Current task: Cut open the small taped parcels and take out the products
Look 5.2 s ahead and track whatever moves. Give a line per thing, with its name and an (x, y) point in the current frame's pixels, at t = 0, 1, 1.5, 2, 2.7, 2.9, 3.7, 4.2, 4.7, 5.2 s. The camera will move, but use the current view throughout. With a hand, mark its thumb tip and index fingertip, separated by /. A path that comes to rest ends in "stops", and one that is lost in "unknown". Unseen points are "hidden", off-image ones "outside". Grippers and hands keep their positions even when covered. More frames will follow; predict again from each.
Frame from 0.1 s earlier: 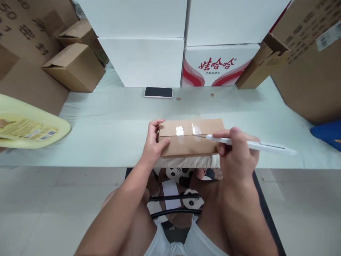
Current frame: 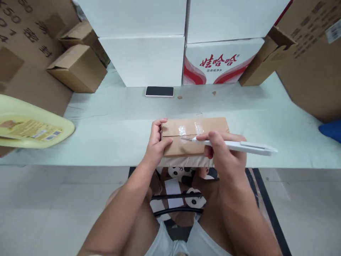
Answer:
small brown taped parcel: (191, 137) (193, 137) (194, 137) (196, 137) (183, 136) (189, 135) (185, 139) (180, 139) (174, 134) (171, 131)
white utility knife: (234, 146) (242, 151) (230, 132) (225, 123) stops
white and teal product box: hidden hidden hidden (188, 137) (188, 137) (188, 137) hidden hidden (164, 127) (160, 117)
left hand: (170, 139)/(165, 122) (168, 138)/(165, 123) (165, 129)/(161, 132) (169, 145)/(173, 138) (159, 143)/(159, 138) (154, 137)/(154, 135) (145, 133)/(139, 137) (140, 134)/(133, 137) (132, 132)/(125, 135) (134, 132)/(129, 134)
right hand: (209, 129)/(197, 139) (219, 135)/(207, 142) unknown

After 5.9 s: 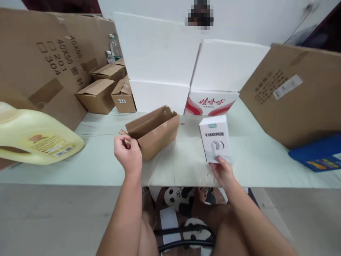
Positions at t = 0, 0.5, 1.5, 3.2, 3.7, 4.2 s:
white and teal product box: (215, 139) (212, 153) (207, 153) (238, 117) (237, 111) (236, 108)
left hand: (133, 141)/(127, 140) (193, 144)/(185, 132) (189, 152)/(189, 139) (206, 142)/(202, 128) (192, 161)/(194, 152) (193, 164)/(193, 153)
right hand: (214, 155)/(215, 149) (203, 169)/(221, 153) (214, 154)/(200, 154) (233, 125)/(234, 123) unknown

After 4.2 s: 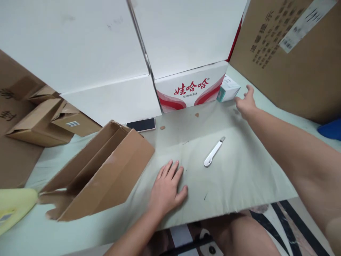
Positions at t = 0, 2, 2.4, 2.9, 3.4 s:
small brown taped parcel: (101, 173) (239, 81) (236, 84) stops
left hand: (185, 186)/(184, 168) (184, 183)/(183, 169) (187, 184)/(185, 171) (133, 193)/(141, 198) (115, 191)/(122, 186)

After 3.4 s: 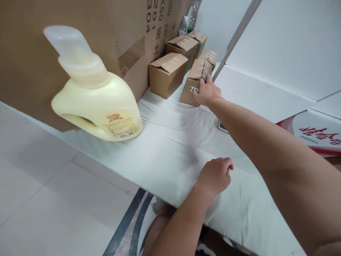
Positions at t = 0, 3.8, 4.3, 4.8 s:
small brown parcel with white label: (198, 80) outside outside outside
left hand: (222, 171)/(233, 173) (334, 247)/(314, 211) (316, 227)/(300, 193) outside/(315, 235)
right hand: (193, 92)/(198, 81) outside outside outside

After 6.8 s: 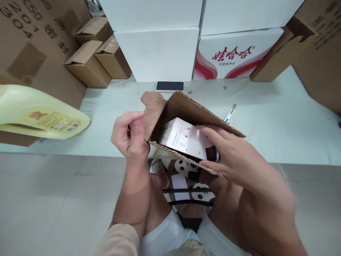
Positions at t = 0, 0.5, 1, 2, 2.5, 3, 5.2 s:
small brown parcel with white label: (186, 129) (168, 121) (144, 107) (144, 107) (144, 107) (144, 107) hidden
white Super Meal box: (185, 139) (263, 82) (222, 106) (208, 99) (227, 50) (280, 104) (281, 57)
left hand: (138, 118)/(142, 116) (123, 109)/(127, 106) (125, 122)/(120, 124) (194, 117)/(190, 102) unknown
right hand: (200, 157)/(194, 127) (251, 136)/(292, 92) (226, 119)/(242, 109) (218, 120)/(224, 112) (234, 80)/(236, 73) (290, 116)/(307, 108) unknown

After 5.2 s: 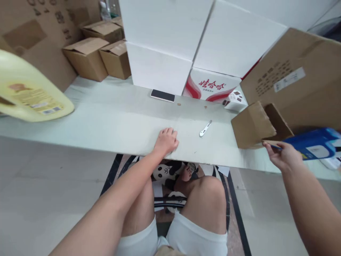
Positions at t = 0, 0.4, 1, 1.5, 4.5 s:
small brown taped parcel: (116, 59) (116, 59) (116, 59) (116, 59) (180, 136)
left hand: (175, 139)/(176, 136) (175, 139)/(176, 134) (174, 139)/(177, 131) (146, 114)/(144, 123) (170, 125)/(169, 113)

